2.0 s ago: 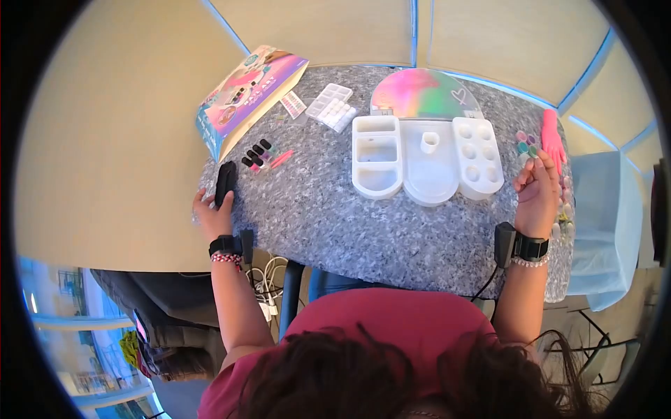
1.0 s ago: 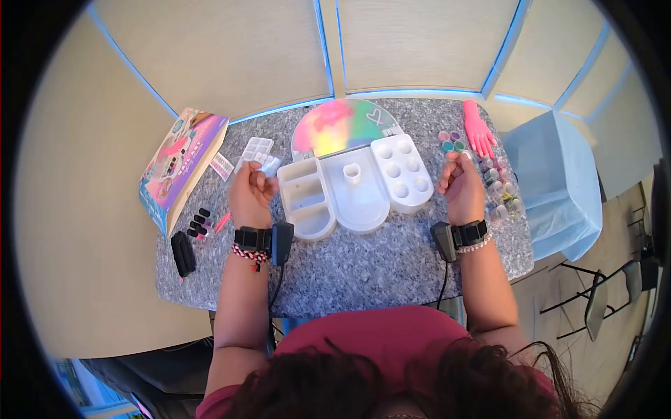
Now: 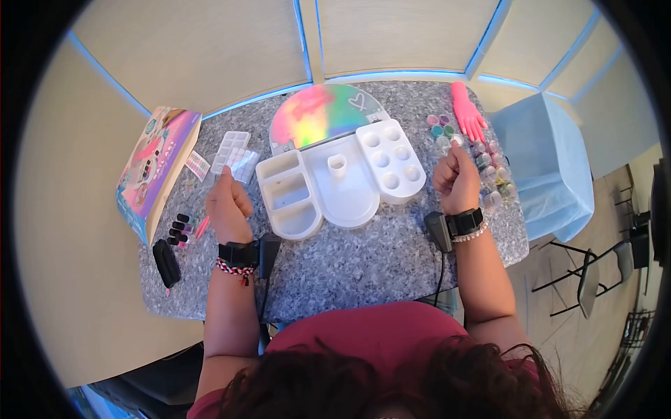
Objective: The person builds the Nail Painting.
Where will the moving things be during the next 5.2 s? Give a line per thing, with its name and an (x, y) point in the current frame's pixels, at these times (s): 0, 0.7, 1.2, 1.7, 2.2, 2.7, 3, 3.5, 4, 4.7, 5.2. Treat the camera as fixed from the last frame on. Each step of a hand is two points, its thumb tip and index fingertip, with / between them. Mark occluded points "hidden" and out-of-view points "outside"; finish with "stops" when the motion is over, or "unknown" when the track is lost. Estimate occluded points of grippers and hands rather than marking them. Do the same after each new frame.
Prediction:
white nail station with holographic lid: (337, 163) (337, 163) (337, 163) (340, 161) (338, 161) (340, 166) (341, 167) (346, 174) stops
pink glitter pot: (432, 120) (432, 120) hidden hidden hidden hidden hidden hidden (383, 142) (375, 146) (375, 146)
purple glitter pot: (443, 120) (443, 120) (443, 120) (443, 120) (443, 120) (443, 120) (443, 120) (443, 120) (443, 120) (443, 115) (397, 129)
left hand: (220, 166)/(228, 202) (227, 164)/(233, 200) (250, 140)/(258, 139) (269, 137)/(274, 134) (255, 141)/(260, 131) (264, 159)/(267, 151) (267, 163)/(268, 156) (276, 155)/(275, 143) (269, 167)/(271, 154) (271, 169)/(274, 155) (271, 171)/(277, 159)
right hand: (456, 138)/(459, 166) (455, 138)/(459, 167) (412, 94)/(396, 96) (390, 99)/(383, 100) (386, 105)/(382, 103) (391, 119)/(393, 119) (392, 125)/(391, 123) (427, 121)/(427, 114) (380, 146)/(375, 128) (434, 114)/(436, 110) (399, 133)/(403, 125)

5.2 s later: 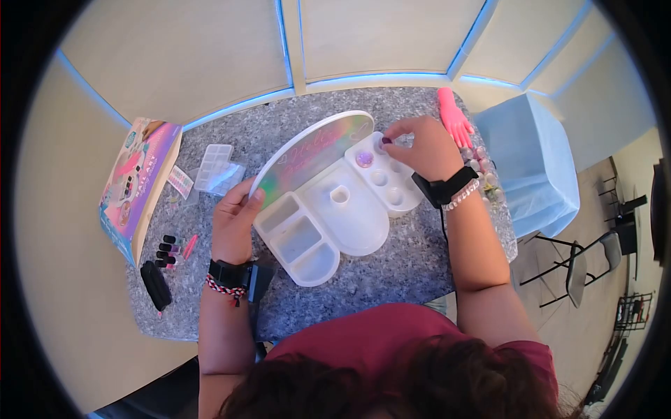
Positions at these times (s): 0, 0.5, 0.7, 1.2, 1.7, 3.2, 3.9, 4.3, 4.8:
teal glitter pot: (426, 142) (426, 142) (426, 142) (427, 140) (384, 175) (375, 182) stops
silver-blue glitter pot: hidden hidden (434, 154) hidden hidden (441, 149) (395, 192) (385, 206) (385, 206)
white glitter pot: (446, 149) (446, 149) (446, 149) (446, 149) (446, 149) (446, 149) (446, 149) (444, 148) (416, 181)
right hand: (390, 145)/(393, 137) (402, 131)/(399, 118) (436, 125)/(432, 115) (425, 147)/(426, 133) (388, 182)/(383, 166) (427, 155)/(429, 142) (398, 198)/(405, 185) (442, 149)/(442, 139) (418, 184)/(421, 172)

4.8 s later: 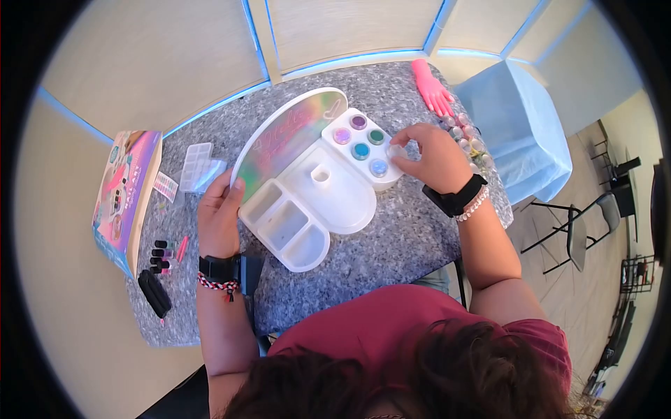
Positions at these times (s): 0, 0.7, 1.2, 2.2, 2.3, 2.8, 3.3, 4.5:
white nail station with holographic lid: (318, 173) (299, 176) stops
white glitter pot: (396, 152) (381, 194) (380, 203) stops
coral pink nail polish bottle: (160, 270) (160, 270) (153, 276) (233, 238) stops
pink nail polish bottle: (160, 262) (160, 262) (160, 262) hidden hidden (151, 264) (254, 240) (243, 232)
left hand: (237, 180)/(240, 163) (141, 271)/(129, 266) (146, 274)/(139, 271) (186, 241)/(175, 235) (154, 250)/(146, 250) (140, 258)/(136, 257) (246, 236)/(244, 226) (171, 246)/(152, 236)
right hand: (399, 155)/(401, 143) (389, 194)/(395, 178) (406, 154)/(408, 156) (392, 166)/(391, 163) (392, 165)/(391, 163) (392, 165)/(391, 164) (403, 157)/(415, 188) (409, 166)/(412, 182)

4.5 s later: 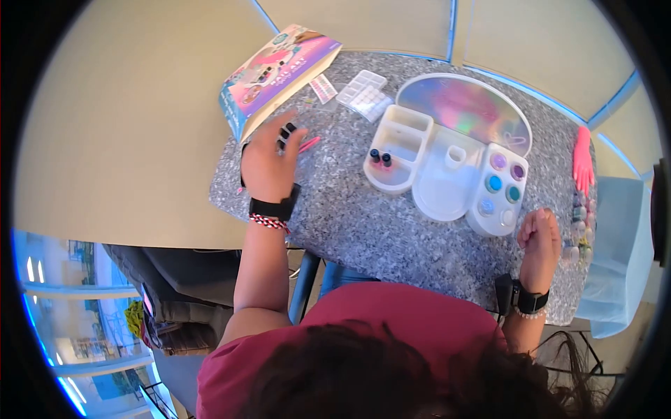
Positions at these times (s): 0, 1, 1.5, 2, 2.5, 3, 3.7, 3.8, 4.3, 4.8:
purple nail polish bottle: (286, 135) (386, 167) (396, 172) stops
teal nail polish bottle: (292, 129) (292, 129) (292, 129) (292, 129) (392, 171) (397, 172) stops
clear nail polish bottle: (287, 147) (287, 147) (287, 147) (287, 147) (287, 147) (287, 147) (287, 149) (311, 153) (378, 166) (383, 188)
left hand: (309, 132)/(297, 113) (375, 159)/(377, 151) (397, 166)/(400, 158) (291, 130)/(280, 121) (385, 164)/(386, 154) (406, 172)/(411, 163) (289, 148)/(285, 143) (310, 151)/(302, 143) (384, 169)/(380, 162) (316, 141)/(306, 134)
right hand: (541, 209)/(535, 223) (496, 227)/(504, 212) stops

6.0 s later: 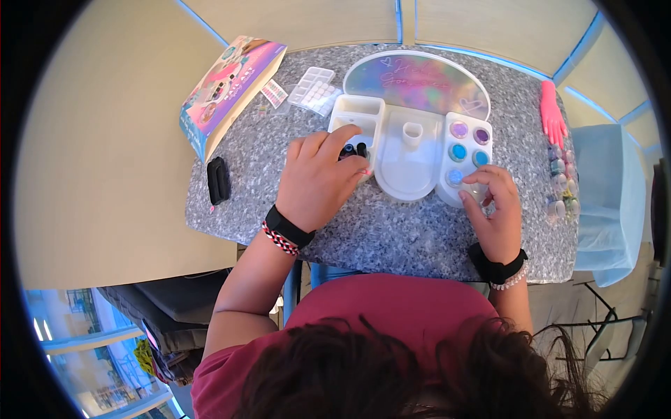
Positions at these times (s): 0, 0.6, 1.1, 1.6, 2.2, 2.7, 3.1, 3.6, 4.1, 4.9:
pink nail tools: (364, 173) (385, 187) stops
clear jar of green decorations: hidden (581, 211) (581, 211) (583, 211) (494, 208) (476, 192) (477, 187) (465, 187) (464, 186) (472, 193)
clear jar of yellow decorations: hidden (577, 193) (577, 193) (577, 193) (577, 193) (572, 185) (538, 197) (482, 194) (477, 197) (475, 187)
left hand: (358, 173)/(361, 165) (327, 89)/(327, 74) (283, 94)/(291, 78) (484, 193)/(494, 188) (485, 204)/(490, 180) (473, 182)/(478, 166) (471, 177)/(476, 158) (467, 187)/(473, 160) (466, 185)/(468, 158) (478, 194)/(478, 161)
right hand: (466, 194)/(469, 178) (502, 184)/(505, 161) (586, 204)/(593, 201) (583, 208)/(586, 207) (512, 212)/(519, 200) (566, 190)/(581, 168) (535, 209)/(545, 180) (481, 205)/(491, 184) (478, 210)/(486, 191) (474, 207)/(488, 190)

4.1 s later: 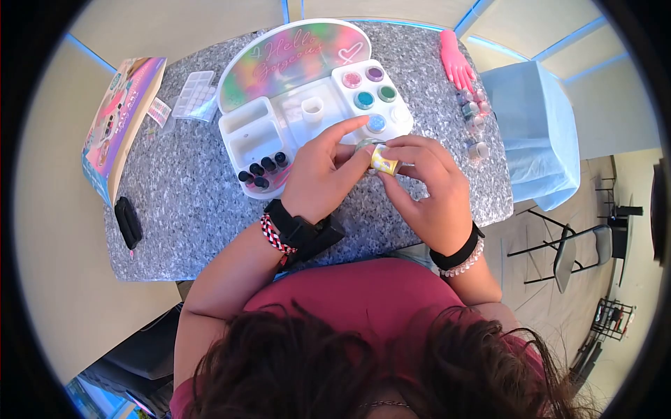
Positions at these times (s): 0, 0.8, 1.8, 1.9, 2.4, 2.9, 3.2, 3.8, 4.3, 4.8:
clear jar of green decorations: (366, 153) (376, 158) (385, 160) (384, 157) (372, 151) (369, 155) (369, 154) (368, 156) (370, 142) (387, 155)
clear jar of yellow decorations: (384, 160) (380, 150) (379, 158) (380, 154) (382, 152) (383, 154) (383, 155) (383, 157) (375, 150) (387, 159)
clear jar of pink decorations: (483, 109) (483, 109) (500, 111) (488, 104) (393, 157) (397, 164) (397, 166) (396, 160) stops
left hand: (369, 151)/(366, 123) (384, 157)/(378, 122) (379, 160)/(391, 138) (378, 167)/(388, 135) (380, 169)/(384, 130) (378, 169)/(379, 132) (378, 171)/(379, 136) (376, 168)/(379, 139) (368, 148)/(371, 126) (378, 163)/(375, 126)
right hand: (389, 173)/(391, 151) (383, 172)/(395, 150) (498, 105)/(509, 97) (494, 109)/(495, 97) (399, 171)/(401, 152) (398, 175)/(403, 161) (399, 175)/(403, 164) (397, 167)/(400, 157) (376, 179)/(375, 131) (394, 198)/(393, 135)

